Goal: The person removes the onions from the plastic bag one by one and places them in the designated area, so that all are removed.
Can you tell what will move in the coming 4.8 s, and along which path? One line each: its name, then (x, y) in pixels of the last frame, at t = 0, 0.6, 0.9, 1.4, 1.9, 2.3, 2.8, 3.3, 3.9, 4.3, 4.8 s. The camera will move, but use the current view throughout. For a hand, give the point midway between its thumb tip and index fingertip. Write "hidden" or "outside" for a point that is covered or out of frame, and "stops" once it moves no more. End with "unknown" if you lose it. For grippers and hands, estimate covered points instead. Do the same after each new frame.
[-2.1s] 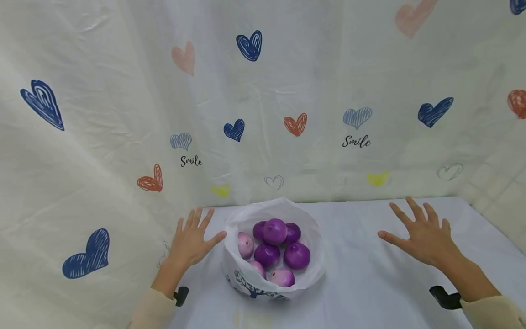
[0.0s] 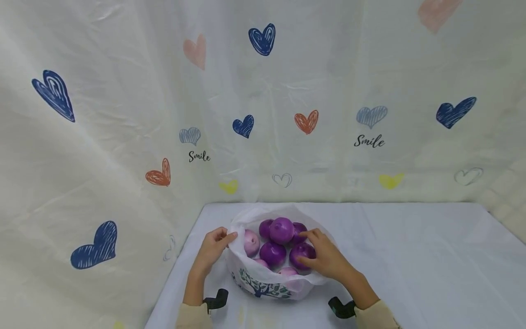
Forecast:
dark purple onion: (302, 256) (302, 257) (303, 256) (304, 253) (307, 242) (314, 232) (328, 221) (349, 216) (355, 221) (355, 224) (353, 230)
right hand: (306, 249) (307, 257) (308, 257) (310, 254) (313, 243) (322, 234) (337, 224) (357, 217) (363, 222) (363, 226) (363, 231)

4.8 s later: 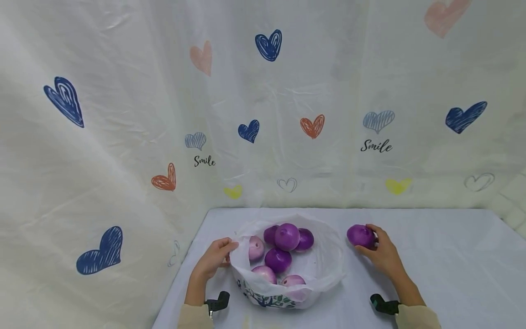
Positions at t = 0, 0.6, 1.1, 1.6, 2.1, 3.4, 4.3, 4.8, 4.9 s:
right hand: (371, 237) (371, 238) (371, 238) (373, 229) (357, 222) (298, 274) (299, 289) (301, 285) (302, 282)

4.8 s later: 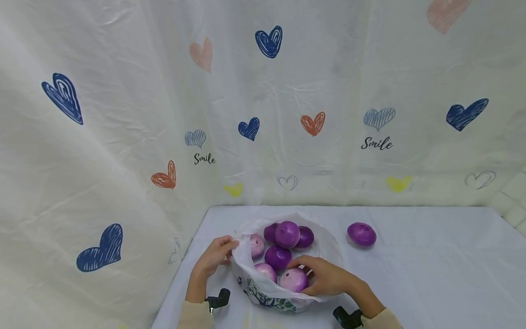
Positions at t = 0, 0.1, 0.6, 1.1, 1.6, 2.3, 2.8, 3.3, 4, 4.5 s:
pale pink and purple onion: (293, 281) (294, 279) (301, 263) (310, 250) (319, 241) (341, 227) (363, 221) (383, 221) (392, 227) (393, 234)
right hand: (301, 283) (302, 280) (309, 263) (318, 252) (327, 242) (351, 229) (372, 222) (392, 221) (402, 225) (404, 232)

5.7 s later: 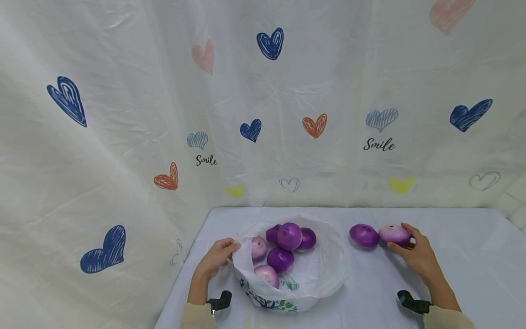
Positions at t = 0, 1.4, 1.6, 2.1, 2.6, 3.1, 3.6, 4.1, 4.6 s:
large purple onion: (289, 236) (289, 236) (289, 236) (289, 236) (289, 236) (289, 236) (288, 236) (289, 237) (301, 238)
right hand: (405, 233) (417, 227) (408, 222) (359, 222) (308, 245) (296, 239) (293, 236) (295, 237) (307, 241)

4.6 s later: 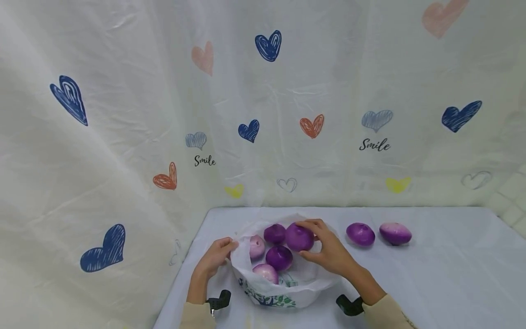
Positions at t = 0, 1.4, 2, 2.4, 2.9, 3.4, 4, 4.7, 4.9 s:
large purple onion: (299, 237) (353, 216) (365, 212) (377, 210) (392, 208) (405, 209) (417, 212) (422, 224) (425, 227)
right hand: (305, 239) (361, 218) (372, 214) (385, 211) (401, 207) (411, 207) (425, 211) (433, 221) (436, 223)

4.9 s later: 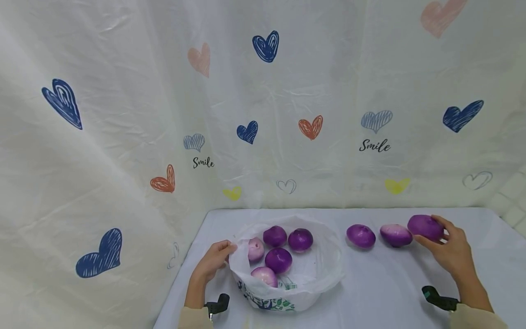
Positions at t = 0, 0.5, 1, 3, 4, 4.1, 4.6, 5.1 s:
right hand: (436, 225) (441, 232) (437, 234) (434, 233) (411, 213) (401, 213) (351, 226) (319, 248)

